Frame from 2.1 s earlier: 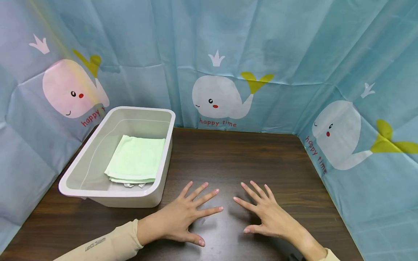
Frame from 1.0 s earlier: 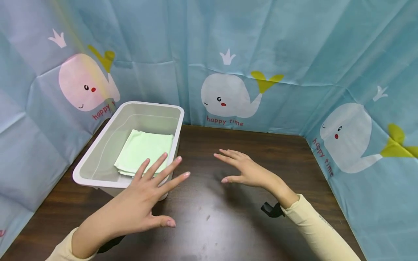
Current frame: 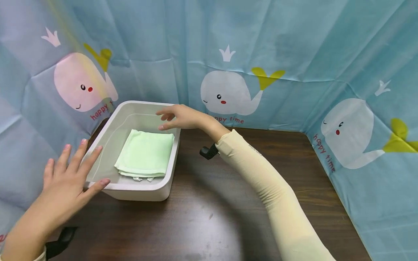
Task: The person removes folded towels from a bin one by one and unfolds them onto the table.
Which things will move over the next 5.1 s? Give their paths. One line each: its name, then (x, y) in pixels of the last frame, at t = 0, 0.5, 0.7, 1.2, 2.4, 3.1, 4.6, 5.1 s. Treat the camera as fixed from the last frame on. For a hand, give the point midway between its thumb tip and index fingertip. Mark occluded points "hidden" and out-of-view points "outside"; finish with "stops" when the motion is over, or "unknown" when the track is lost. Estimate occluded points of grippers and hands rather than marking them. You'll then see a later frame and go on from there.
left hand: (98, 165) (90, 163) stops
right hand: (152, 121) (137, 113) (134, 112) (129, 113) (134, 124) (132, 131) (126, 133) (129, 134)

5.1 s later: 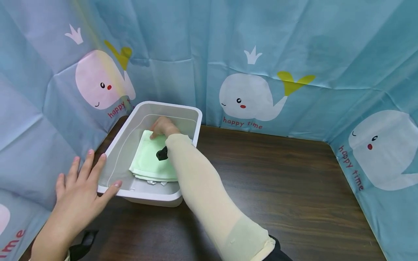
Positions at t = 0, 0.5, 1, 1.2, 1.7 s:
light green towel: (155, 157) (155, 157) (156, 156) (156, 156) (156, 148)
right hand: (145, 135) (144, 134) (142, 134) (141, 133) (135, 122)

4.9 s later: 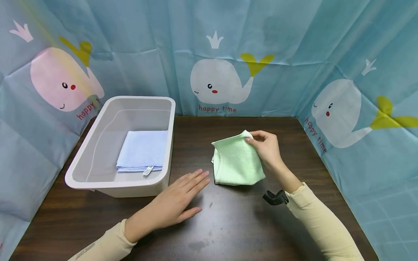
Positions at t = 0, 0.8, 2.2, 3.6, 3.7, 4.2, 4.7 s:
left hand: (201, 197) (213, 192) (216, 194) unknown
right hand: (242, 137) (254, 143) (240, 144) (223, 173) (224, 170) (236, 159) (255, 151)

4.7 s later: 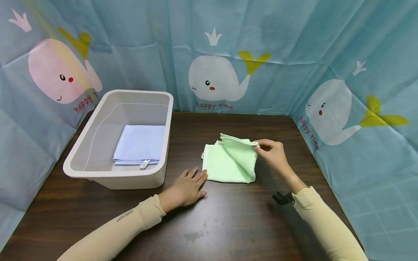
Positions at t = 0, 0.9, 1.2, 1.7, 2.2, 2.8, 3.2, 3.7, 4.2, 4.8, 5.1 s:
right hand: (250, 146) (279, 145) (280, 155) (279, 165) (279, 165) (273, 148) (266, 138) stops

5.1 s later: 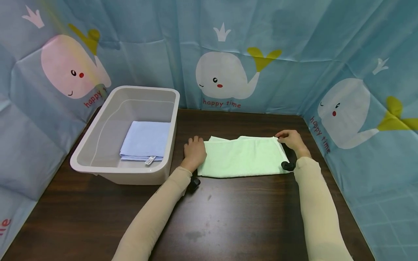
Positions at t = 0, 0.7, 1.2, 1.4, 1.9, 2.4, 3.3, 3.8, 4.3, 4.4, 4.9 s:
light green towel: (243, 157) (243, 157) (243, 157) (243, 157) (244, 157) (245, 160) (243, 173) stops
left hand: (198, 144) (204, 141) (208, 140) (214, 142) (232, 168) (226, 192) (208, 220) (216, 201) (207, 178) stops

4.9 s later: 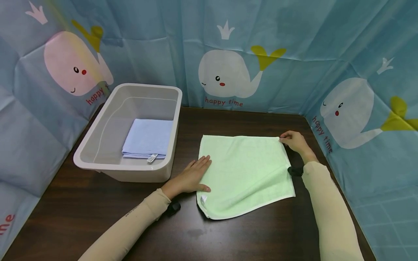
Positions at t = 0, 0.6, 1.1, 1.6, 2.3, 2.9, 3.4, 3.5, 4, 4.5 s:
light green towel: (245, 173) (245, 173) (246, 173) (246, 172) (247, 172) (247, 172) (247, 171) (247, 170) (246, 166) (245, 165)
right hand: (278, 139) (281, 152) (282, 149) (282, 148) (275, 142) (272, 139) (273, 139) (273, 138) (272, 136) (271, 135)

